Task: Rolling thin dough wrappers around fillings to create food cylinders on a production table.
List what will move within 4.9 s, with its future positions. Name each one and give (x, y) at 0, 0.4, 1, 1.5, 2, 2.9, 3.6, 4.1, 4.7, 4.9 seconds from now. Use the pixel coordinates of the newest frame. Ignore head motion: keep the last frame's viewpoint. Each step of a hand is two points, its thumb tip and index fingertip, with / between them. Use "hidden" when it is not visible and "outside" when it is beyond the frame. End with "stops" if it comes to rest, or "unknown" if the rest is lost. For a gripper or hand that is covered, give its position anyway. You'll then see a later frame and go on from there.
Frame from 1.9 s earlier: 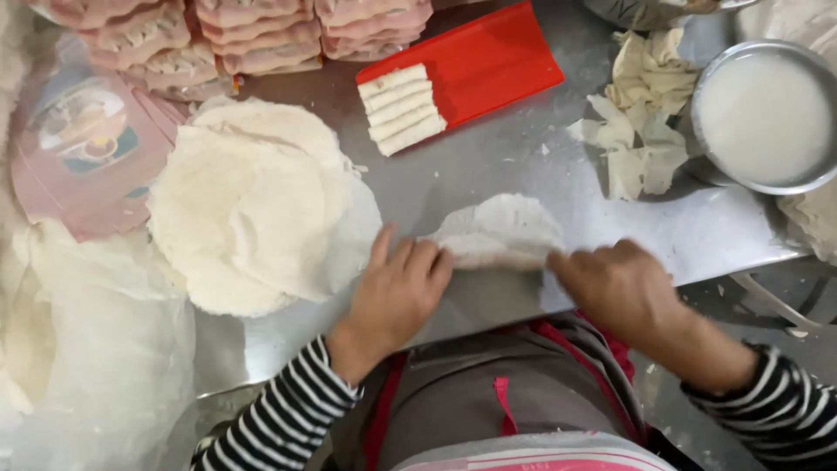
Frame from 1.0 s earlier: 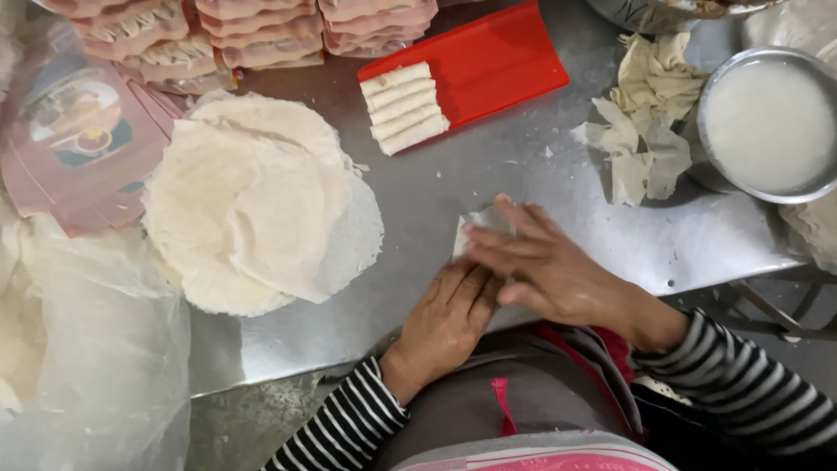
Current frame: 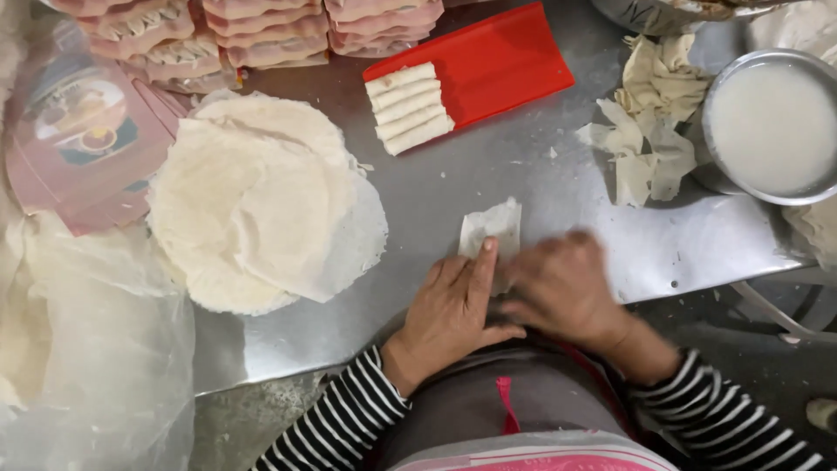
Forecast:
thin dough wrapper / spring roll: (490, 233) (490, 238) (500, 230) (498, 201) (500, 208) (442, 81) (390, 76) (394, 61) stops
thin dough wrapper / spring roll: (316, 225) (316, 225) (316, 225) (316, 225) (316, 225) (316, 225) (316, 225) (348, 227) (505, 268) (548, 167)
left hand: (522, 330)/(490, 242) (488, 289)/(492, 258) (499, 244)/(477, 226) (484, 173)/(472, 151) (487, 214)/(496, 191) (440, 111)/(409, 75) (470, 144)/(401, 70) (324, 186)/(281, 153) (456, 278)/(477, 235) (456, 213)/(488, 173)
right hand: (497, 315)/(508, 283) (499, 259)/(495, 247) (513, 227)/(519, 221) (511, 178)/(521, 168) (510, 198)/(499, 189) (472, 96)/(470, 66) (415, 66)/(397, 65) (562, 120)/(555, 85) (526, 254)/(508, 220) (589, 176)/(577, 151)

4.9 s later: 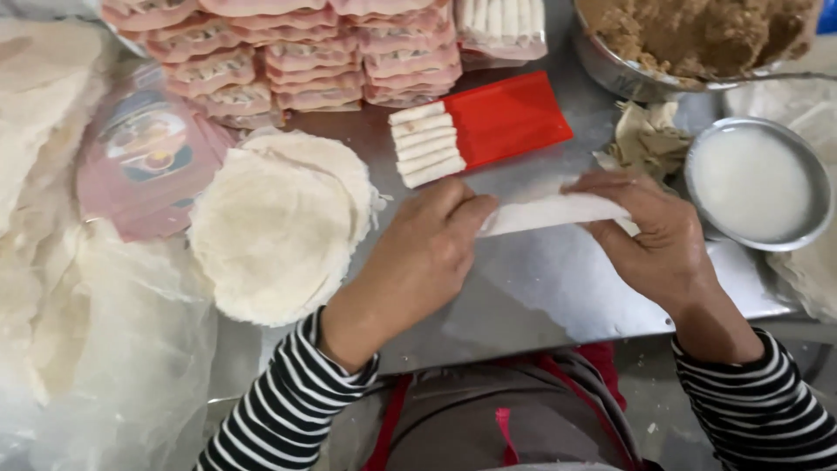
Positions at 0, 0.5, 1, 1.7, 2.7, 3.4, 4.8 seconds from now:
thin dough wrapper / spring roll: (549, 213) (497, 264) (490, 263) (502, 268) (494, 258) (504, 262) (497, 235)
metal spoon: (752, 81) (752, 81) (752, 81) (730, 86) (537, 273) (569, 248) (753, 76)
left hand: (466, 242)/(495, 210) (485, 330)/(482, 297) (474, 314)/(468, 286) (485, 327)/(461, 291) (513, 297)/(507, 261) (497, 299)/(486, 267) (479, 234)/(479, 217)
right hand: (583, 219)/(573, 197) (695, 222)/(722, 184) (503, 290)/(498, 228) (732, 79)/(771, 77) (596, 263)/(557, 261) (607, 243)/(575, 241) (519, 217)/(515, 216)

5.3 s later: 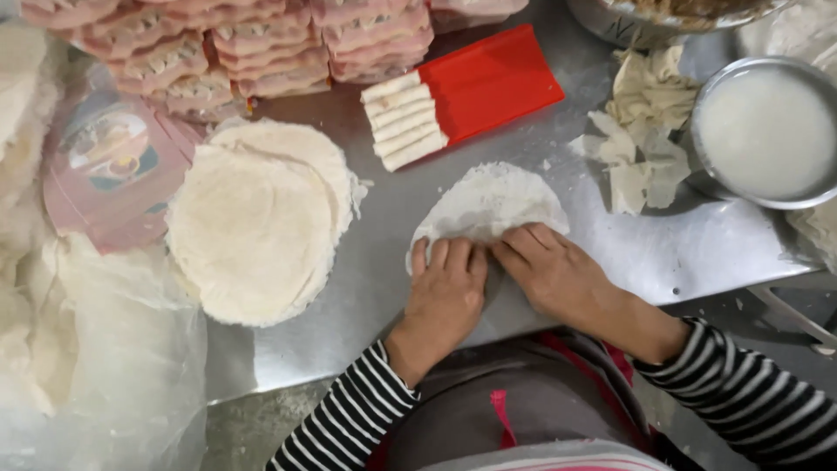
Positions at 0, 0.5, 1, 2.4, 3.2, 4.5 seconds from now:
thin dough wrapper / spring roll: (489, 216) (488, 220) (482, 248) (474, 257) (464, 262) (474, 250)
left hand: (474, 275)/(479, 252) (459, 271)/(458, 257) (427, 284)/(441, 266) (494, 313)/(496, 287) (499, 318)/(498, 286) (477, 288)/(475, 268)
right hand: (508, 260)/(497, 247) (529, 250)/(525, 239) (556, 264)/(557, 275) (505, 287)/(479, 225) (473, 278)/(441, 242) (484, 274)/(484, 262)

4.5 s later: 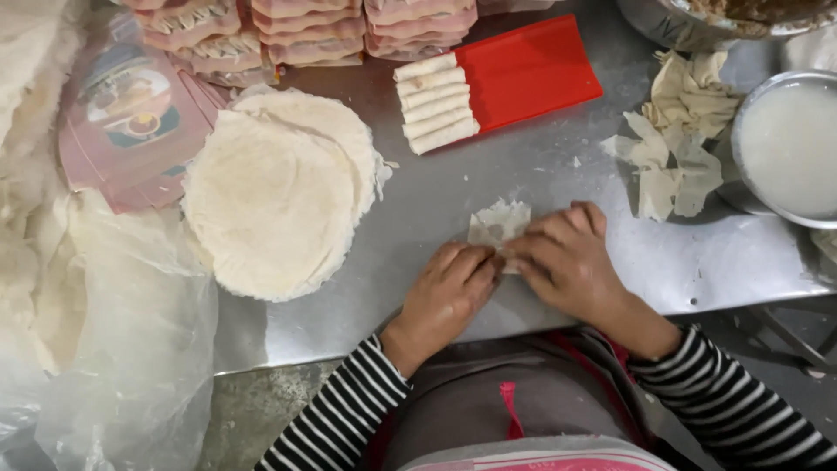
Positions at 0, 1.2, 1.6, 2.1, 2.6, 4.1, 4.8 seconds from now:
thin dough wrapper / spring roll: (500, 235) (511, 191) (510, 208) (516, 197) (536, 97) (508, 98) (508, 98)
thin stack of round dough wrappers: hidden hidden hidden hidden (278, 188) (310, 249) (446, 218)
left hand: (500, 274)/(500, 254) (491, 207)/(495, 184) (489, 209)/(501, 188) (510, 210)/(512, 183) (489, 146)/(448, 91) (312, 218)/(303, 188) (494, 278)/(480, 244)
right hand: (507, 261)/(508, 248) (517, 196)/(515, 191) (527, 206)/(517, 195) (527, 213)/(517, 186) (553, 108)/(549, 89) (545, 243)/(524, 195) (509, 196)/(475, 190)

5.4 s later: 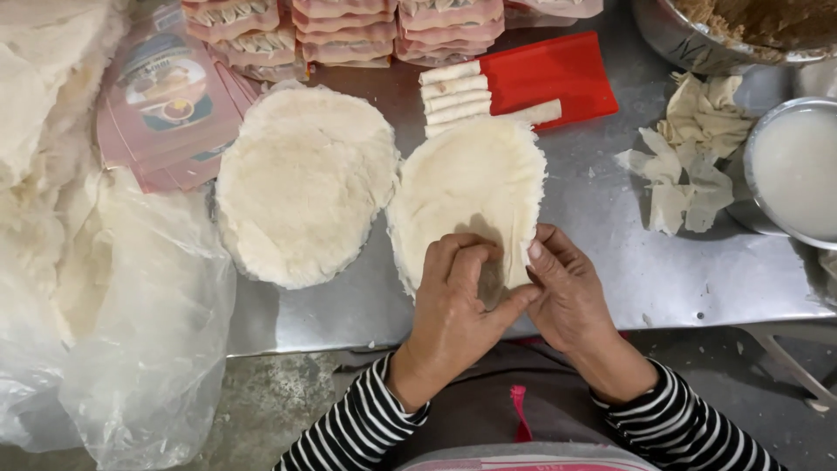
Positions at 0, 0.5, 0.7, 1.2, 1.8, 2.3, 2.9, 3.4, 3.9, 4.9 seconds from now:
thin stack of round dough wrappers: (466, 199) (464, 219) (447, 227) (444, 230) (436, 227) (439, 241) (471, 211) (457, 221) (470, 241) (512, 185)
thin stack of round dough wrappers: hidden hidden hidden (517, 225) (512, 245) (523, 305) (535, 253) (540, 292) (533, 279) (537, 257)
left hand: (528, 283)/(495, 255) (503, 288)/(491, 285) (499, 256)/(484, 250) (491, 266)/(483, 272) (473, 248)/(460, 249) (531, 280)/(475, 217) (461, 220)/(456, 225) (536, 270)/(499, 236) (478, 252)/(481, 249) (496, 222)/(509, 159)
right hand: (533, 241)/(521, 234) (506, 251)/(523, 229) (489, 280)/(513, 247) (508, 254)/(515, 255) (528, 247)/(535, 220) (512, 250)/(510, 236) (567, 235)/(567, 231) (530, 246)/(530, 234) (543, 250)/(549, 238) (544, 192)/(563, 155)

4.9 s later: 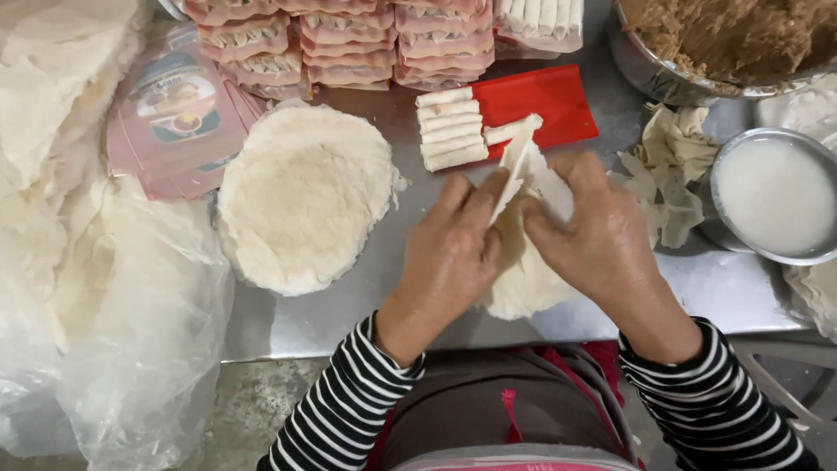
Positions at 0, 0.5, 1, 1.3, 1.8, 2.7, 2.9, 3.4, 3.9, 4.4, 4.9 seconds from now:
thin stack of round dough wrappers: (504, 196) (501, 210) (497, 217) (490, 178) (498, 189) (377, 201) (350, 199) (292, 214) stops
thin stack of round dough wrappers: (526, 262) (531, 256) (544, 249) (549, 209) (533, 236) (586, 208) (585, 191) (506, 212) (483, 233) stops
left hand: (489, 229)/(501, 171) (484, 249)/(493, 197) (490, 247)/(503, 204) (487, 195)/(494, 137) (469, 234)/(492, 202) (311, 207)/(304, 186) (279, 211)/(271, 197) (343, 222)/(299, 186) (488, 258)/(504, 233) (478, 273)/(482, 264) (421, 271)/(430, 256)
right hand: (532, 202)/(550, 169) (588, 143)/(567, 122) (554, 209)/(600, 220) (560, 207)/(568, 186) (560, 220)/(563, 195) (659, 196)/(647, 177) (669, 189)/(665, 169) (575, 189)/(568, 177) (529, 219)/(518, 204) (528, 220)/(516, 211) (517, 223)/(514, 210)

